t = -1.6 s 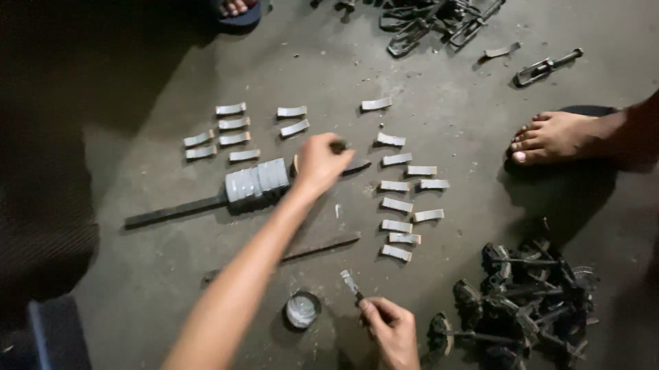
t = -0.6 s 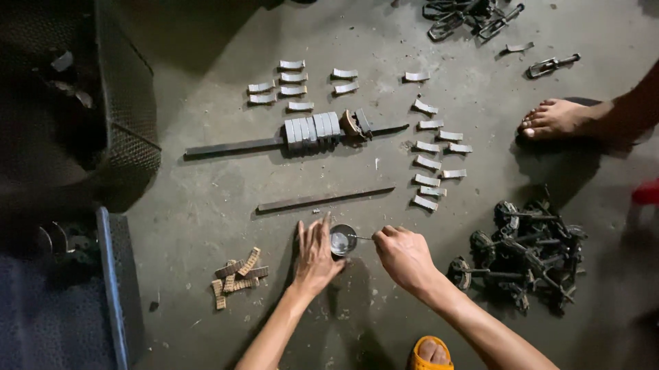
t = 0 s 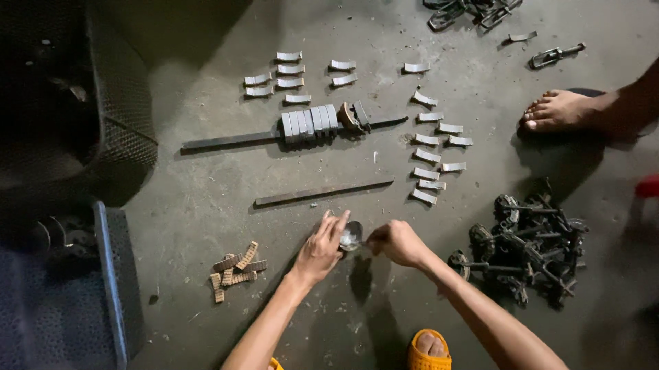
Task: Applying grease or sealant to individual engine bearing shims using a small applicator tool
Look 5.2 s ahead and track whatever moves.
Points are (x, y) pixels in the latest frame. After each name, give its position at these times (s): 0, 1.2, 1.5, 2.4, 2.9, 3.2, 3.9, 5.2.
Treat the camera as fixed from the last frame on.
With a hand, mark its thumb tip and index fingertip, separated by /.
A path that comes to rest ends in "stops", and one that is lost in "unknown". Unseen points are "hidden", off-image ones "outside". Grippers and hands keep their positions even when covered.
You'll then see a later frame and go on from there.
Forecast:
small metal applicator spatula: (367, 243) (357, 250) (361, 251) (349, 249) (350, 242) (375, 219) (350, 241) (342, 244)
curved tan ribbed shim: (224, 264) (213, 264) (210, 264) (330, 234) (328, 237) (327, 237) (316, 237) (327, 228)
left hand: (336, 248)/(343, 212) (220, 270)/(221, 264) (220, 268)/(215, 253) (329, 257)/(314, 249) (328, 261)/(315, 261) (322, 258)/(310, 242) (318, 250)/(311, 238) (325, 253)/(316, 243)
right hand: (371, 247)/(373, 251) (371, 257)/(370, 247) (372, 263)/(370, 247) (356, 253)/(352, 266) (359, 253)/(358, 252) (379, 236)/(376, 234) (358, 254)/(356, 240) (351, 250)/(342, 255)

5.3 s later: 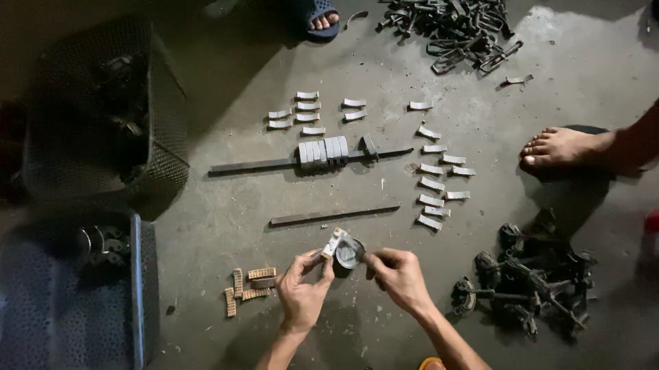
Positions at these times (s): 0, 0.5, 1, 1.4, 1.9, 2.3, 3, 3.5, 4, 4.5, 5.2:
small metal applicator spatula: (361, 253) (365, 252) (382, 260) (350, 288) (380, 278) (376, 259) (372, 255) (351, 266) (355, 266) (381, 235) (361, 229)
curved tan ribbed shim: (334, 243) (341, 249) (326, 239) (438, 128) (457, 131) stops
curved tan ribbed shim: (262, 273) (262, 273) (262, 273) (262, 273) (262, 273) (262, 273) (261, 266) (335, 251) (334, 257) (338, 264) (350, 263)
left hand: (331, 265)/(322, 257) (337, 272)/(326, 268) (319, 260)/(310, 248) (430, 129)/(432, 124) (436, 123)/(438, 118) (258, 253)/(257, 240) (254, 283)/(251, 270) (335, 276)/(323, 265) (332, 280)/(324, 280) (325, 269)/(328, 253) (346, 280)/(342, 265)
right hand: (367, 259)/(363, 268) (370, 262)/(369, 261) (388, 273)/(385, 264) (373, 293)/(373, 288) (386, 285)/(386, 278) (383, 269)/(385, 264) (378, 266)/(378, 264) (358, 278)/(351, 285) (361, 277)/(357, 273) (386, 255)/(381, 248) (365, 247)/(361, 246)

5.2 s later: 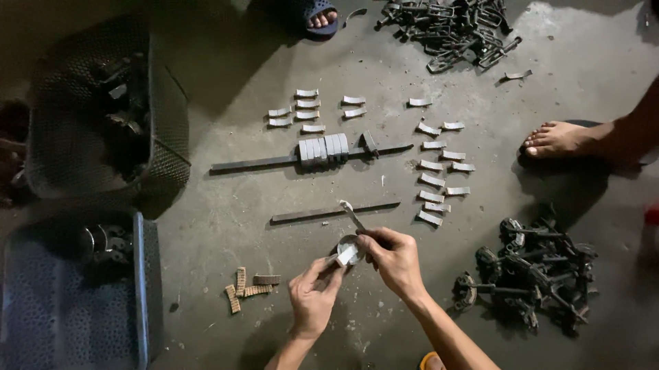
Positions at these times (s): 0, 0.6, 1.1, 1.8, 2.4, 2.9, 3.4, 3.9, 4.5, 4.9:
small metal applicator spatula: (357, 222) (361, 251) (362, 250) (362, 278) (368, 272) (373, 266) (365, 264) (364, 253) (359, 253) (357, 251)
curved tan ribbed shim: (346, 255) (332, 244) (337, 250) (373, 109) (379, 118) stops
curved tan ribbed shim: (241, 281) (241, 281) (241, 281) (241, 281) (241, 281) (241, 281) (241, 281) (271, 259) (335, 238) (334, 243)
left hand: (343, 273)/(339, 258) (330, 267)/(321, 259) (332, 268)/(321, 268) (367, 112)/(365, 108) (260, 207)/(246, 227) (208, 290)/(206, 288) (220, 289)/(219, 280) (262, 262)/(269, 251) (335, 263)/(320, 258) (333, 266)/(324, 261)
right hand: (361, 240)/(358, 239) (367, 257)/(362, 260) (366, 257)/(363, 254) (372, 289)/(369, 289) (377, 285)/(375, 280) (379, 276)/(380, 272) (372, 276)/(374, 271) (373, 267)/(370, 263) (364, 259)/(357, 265) (365, 264)/(362, 261)

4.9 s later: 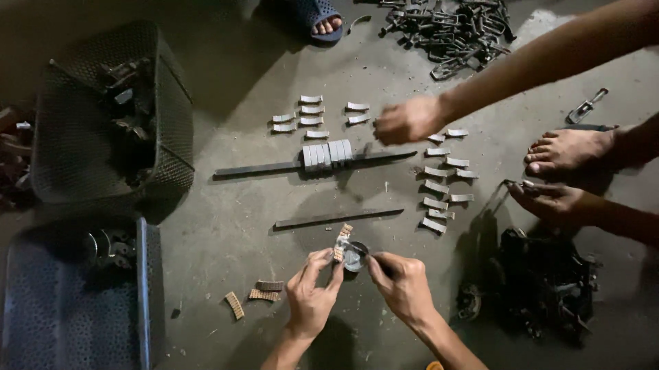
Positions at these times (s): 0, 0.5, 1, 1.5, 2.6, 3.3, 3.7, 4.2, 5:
small metal applicator spatula: (364, 252) (382, 229) (359, 226) (351, 261) (393, 273) (428, 207) (425, 155) (424, 149) (425, 145)
curved tan ribbed shim: (342, 243) (339, 264) (347, 258) (339, 246) (322, 177) (357, 99) stops
row of grey-coated curved metal shoes: (327, 155) (327, 155) (327, 155) (327, 155) (327, 155) (327, 155) (331, 165) (346, 161) (377, 157)
left hand: (340, 266)/(331, 260) (326, 263)/(330, 247) (344, 277)/(341, 259) (337, 267)/(327, 259) (311, 194)/(306, 183) (321, 109)/(309, 99) (299, 161)/(286, 164) (320, 159)/(304, 156) (361, 163)/(342, 158)
right hand: (372, 265)/(368, 261) (386, 249)/(381, 244) (362, 246)/(359, 244) (359, 269)/(354, 280) (404, 286)/(397, 289) (435, 209)/(430, 214) (429, 158)/(425, 166) (425, 154)/(419, 163) (409, 152)/(412, 158)

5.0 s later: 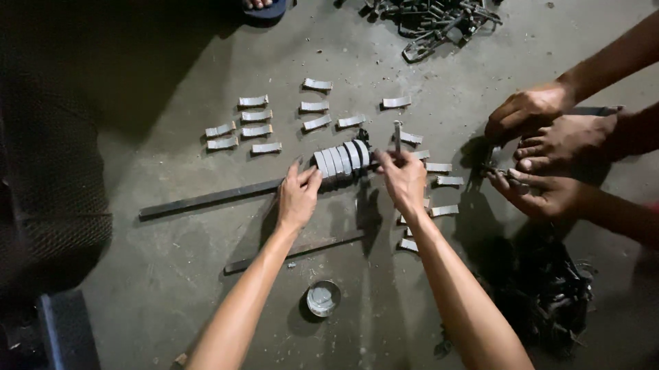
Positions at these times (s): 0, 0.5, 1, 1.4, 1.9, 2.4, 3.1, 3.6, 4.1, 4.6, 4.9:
small metal applicator spatula: (397, 142) (407, 138) (416, 147) (378, 165) (378, 177) (354, 242) (311, 298) (315, 296) (302, 340) (300, 356) (301, 349)
curved metal shoe: hidden hidden hidden hidden hidden hidden outside (181, 326) (275, 326) (266, 331) (272, 337)
left hand: (321, 173)/(300, 162) (322, 174)/(301, 164) (365, 171)/(366, 173) (362, 172)/(360, 183) (284, 233)/(287, 233) outside (7, 327)/outside (191, 359)/(191, 339) (285, 369)/(282, 351) outside/(275, 361) outside/(277, 363)
right hand: (379, 152)/(383, 156) (379, 158)/(383, 156) (384, 164)/(395, 159) (373, 174)/(378, 168) (376, 190)/(377, 181) (360, 257)/(363, 245) (326, 305)/(317, 294) (326, 315)/(318, 307) (312, 351)/(312, 358) outside/(311, 365) (317, 360)/(317, 352)

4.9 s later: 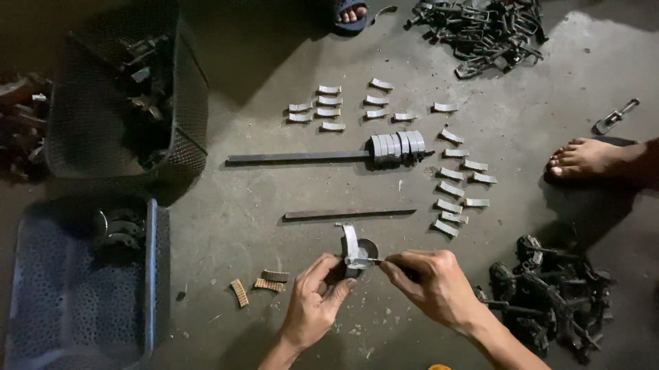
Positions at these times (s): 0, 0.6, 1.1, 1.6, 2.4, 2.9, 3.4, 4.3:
small metal applicator spatula: (373, 261) (383, 251) (398, 250) (376, 264) (381, 259) (384, 278) (411, 259) (380, 260)
curved metal shoe: (351, 248) (361, 268) (355, 261) (353, 253) (363, 268) (365, 260) (353, 156) (362, 153)
curved metal shoe: (104, 223) (104, 223) (104, 223) (104, 223) (104, 223) (104, 223) (91, 231) (70, 244)
left hand: (356, 282)/(352, 270) (355, 299)/(357, 281) (356, 293)/(354, 279) (356, 285)/(354, 272) (359, 296)/(359, 285) (359, 295)/(365, 274) (352, 177)/(348, 169) (84, 258)/(68, 245)
right hand: (387, 269)/(386, 266) (394, 258)/(393, 270) (406, 264)/(399, 274) (384, 273)/(379, 275) (390, 269)/(389, 273) (397, 283)/(392, 271) (417, 277)/(412, 269) (385, 274)/(390, 265)

